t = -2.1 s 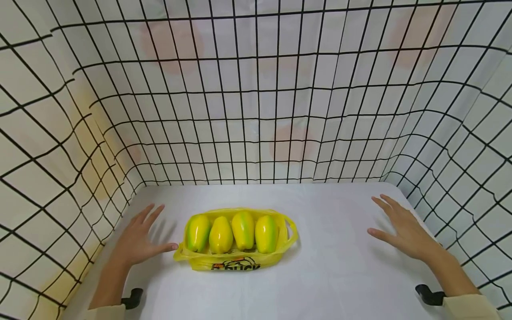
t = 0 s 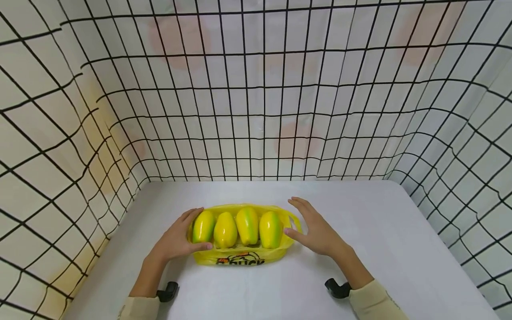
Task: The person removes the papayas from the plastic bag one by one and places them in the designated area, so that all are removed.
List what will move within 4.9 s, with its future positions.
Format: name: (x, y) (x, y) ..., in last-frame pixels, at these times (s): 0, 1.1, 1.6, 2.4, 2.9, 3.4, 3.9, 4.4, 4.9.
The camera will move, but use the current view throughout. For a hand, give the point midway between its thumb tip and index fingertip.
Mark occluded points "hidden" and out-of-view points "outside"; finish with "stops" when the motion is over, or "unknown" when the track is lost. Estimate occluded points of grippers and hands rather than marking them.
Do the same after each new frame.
yellow-green papaya: (270, 229) (270, 229) (271, 229) (279, 225) (293, 220) (310, 220) (313, 224) stops
right hand: (289, 215) (272, 224) (271, 226) (280, 220) (294, 217) (311, 217) stops

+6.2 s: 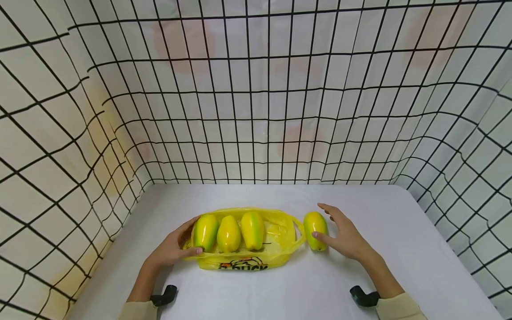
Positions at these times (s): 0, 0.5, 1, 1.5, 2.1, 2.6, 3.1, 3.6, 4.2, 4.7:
yellow-green papaya: (253, 230) (253, 230) (253, 230) (253, 230) (253, 230) (253, 230) (252, 230) (254, 230) (262, 229) (270, 229)
right hand: (318, 218) (308, 217) (294, 219) (277, 223) (264, 224) (259, 224) (256, 224) (258, 223) (266, 223) (275, 221)

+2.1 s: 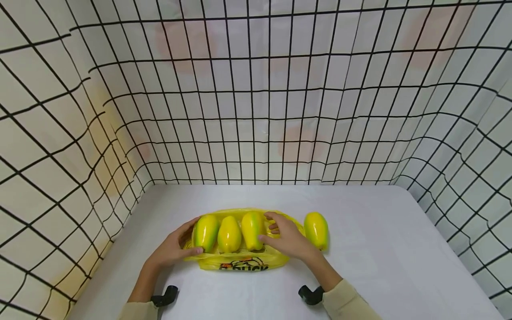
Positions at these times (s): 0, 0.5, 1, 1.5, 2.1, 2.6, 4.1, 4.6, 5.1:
yellow-green papaya: (253, 230) (253, 230) (252, 230) (255, 230) (262, 229) (271, 229) (301, 219) (316, 217) (332, 218)
right hand: (264, 224) (259, 224) (256, 224) (258, 223) (266, 223) (275, 221) (305, 214) (322, 211) (337, 212)

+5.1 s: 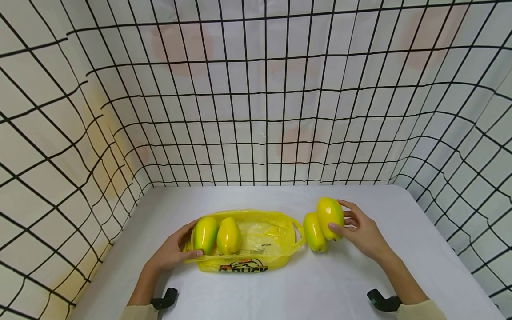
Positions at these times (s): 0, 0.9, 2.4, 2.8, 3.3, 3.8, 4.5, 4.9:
yellow-green papaya: (330, 219) (339, 227) (340, 232) stops
right hand: (336, 212) (344, 219) (342, 224) (343, 223) (348, 214) (342, 209) (315, 210) (298, 211)

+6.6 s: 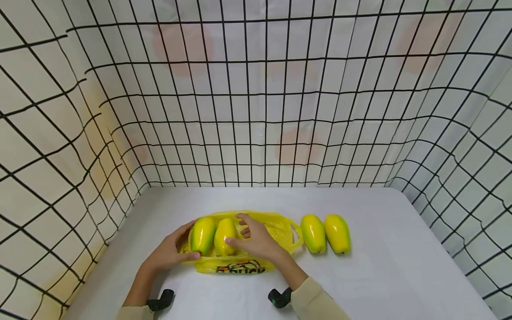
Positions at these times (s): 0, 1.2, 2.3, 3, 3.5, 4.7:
yellow papaya: (226, 237) (229, 236) (242, 234) (260, 229) (271, 226) (318, 218)
right hand: (235, 227) (231, 231) (244, 228) (261, 223) (272, 220) (321, 215)

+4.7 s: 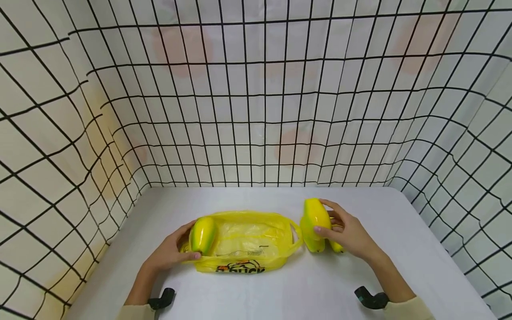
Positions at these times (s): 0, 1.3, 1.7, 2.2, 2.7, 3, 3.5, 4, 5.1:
yellow papaya: (318, 218) (361, 216) (367, 220) (366, 227) (364, 231) stops
right hand: (320, 214) (365, 210) (368, 213) (368, 220) (365, 224) (365, 226) (364, 228) (364, 228) (369, 223)

